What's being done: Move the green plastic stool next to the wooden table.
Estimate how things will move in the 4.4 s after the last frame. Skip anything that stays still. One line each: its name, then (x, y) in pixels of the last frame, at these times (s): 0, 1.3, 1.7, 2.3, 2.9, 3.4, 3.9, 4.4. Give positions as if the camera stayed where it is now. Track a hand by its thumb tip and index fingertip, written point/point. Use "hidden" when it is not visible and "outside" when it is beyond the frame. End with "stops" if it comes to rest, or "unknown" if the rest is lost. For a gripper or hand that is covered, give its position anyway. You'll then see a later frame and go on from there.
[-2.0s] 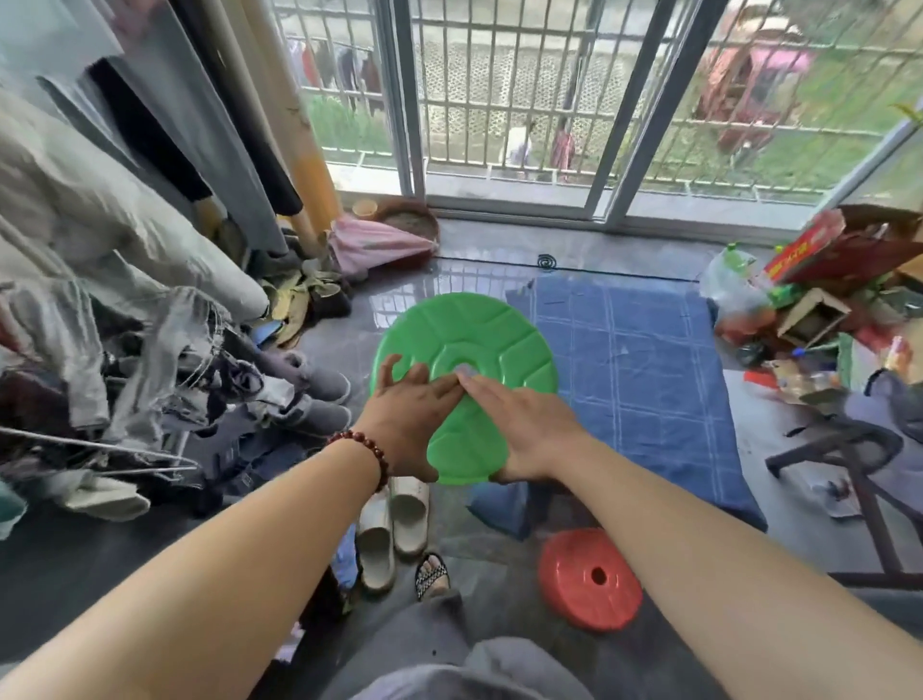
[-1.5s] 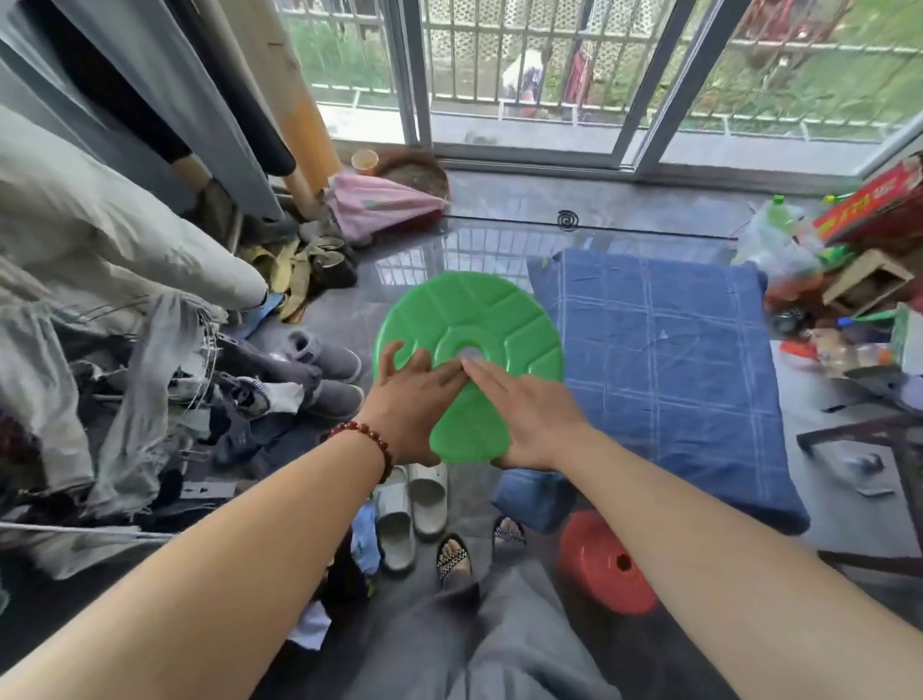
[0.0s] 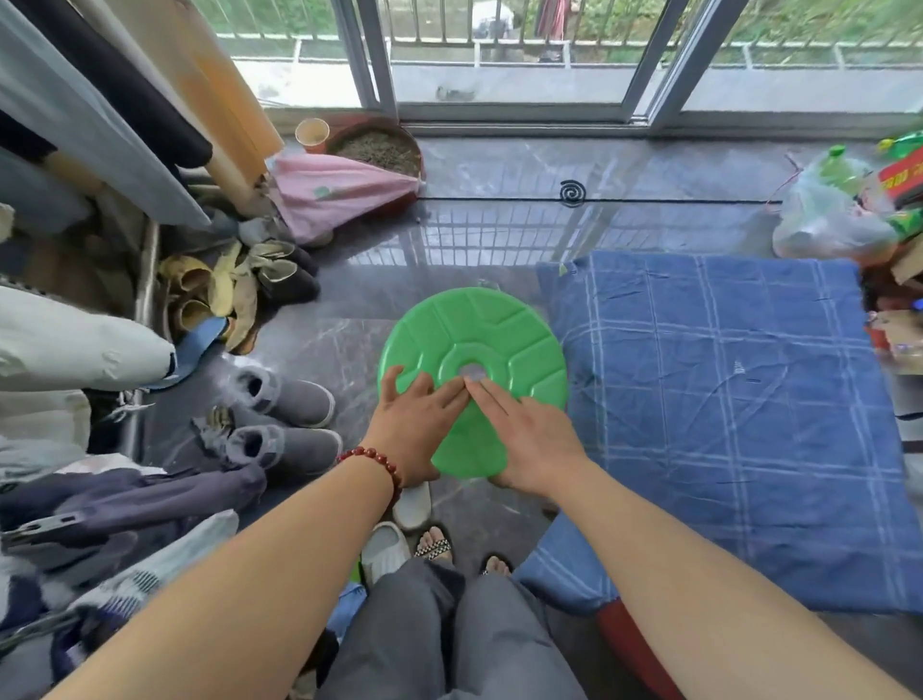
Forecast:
green plastic stool: (473, 377) (491, 402) (487, 411) (483, 415) (483, 416) (475, 417) (471, 418) (471, 424)
left hand: (447, 464)/(474, 379) (477, 447)/(493, 401) (473, 459)/(488, 409) (473, 463)/(484, 414) (473, 438)/(473, 404) (469, 445)/(473, 407) (464, 445)/(472, 412) (474, 427)/(468, 393)
right hand: (486, 468)/(470, 372) (500, 448)/(489, 399) (498, 456)/(485, 407) (498, 465)/(481, 413) (498, 429)/(517, 395) (488, 433)/(513, 394) (483, 433)/(507, 397) (475, 427)/(489, 397)

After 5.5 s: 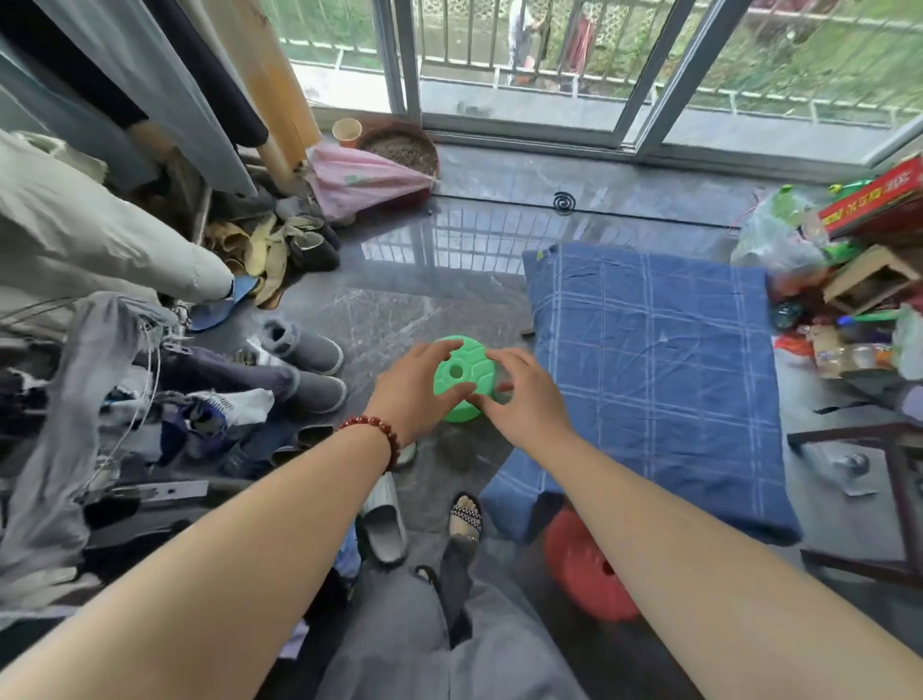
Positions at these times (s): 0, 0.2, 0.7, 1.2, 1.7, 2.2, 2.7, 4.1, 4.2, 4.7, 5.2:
left hand: (471, 382)/(460, 341) (470, 423)/(458, 376) (495, 666)/(479, 576) outside/(650, 690) outside outside (696, 669)/(693, 634) (602, 624)/(617, 571) (606, 625)/(620, 571) (616, 632)/(627, 579) (631, 627)/(630, 573)
right hand: (471, 397)/(483, 356) (472, 429)/(488, 385) (502, 635)/(524, 574) outside outside outside (689, 667)/(692, 639) (619, 625)/(616, 578) (623, 626)/(619, 578) (627, 602)/(625, 577) (627, 589)/(629, 578)

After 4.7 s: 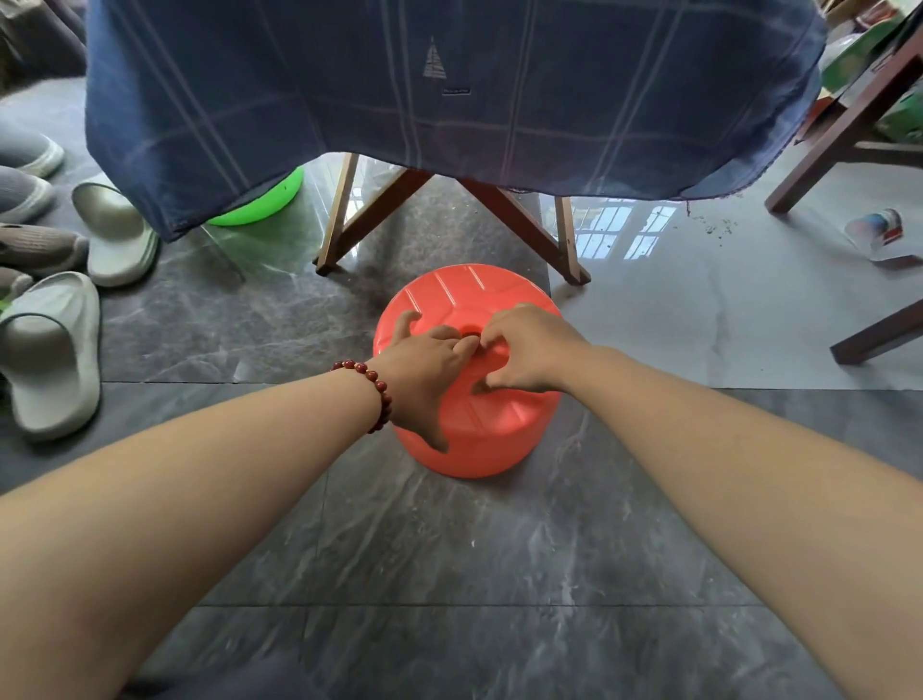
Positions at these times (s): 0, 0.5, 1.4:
left hand: (453, 451)/(476, 342) (478, 419)/(475, 318) (463, 368)/(433, 295)
right hand: (475, 383)/(476, 344) (470, 351)/(475, 329) (468, 352)/(487, 286)

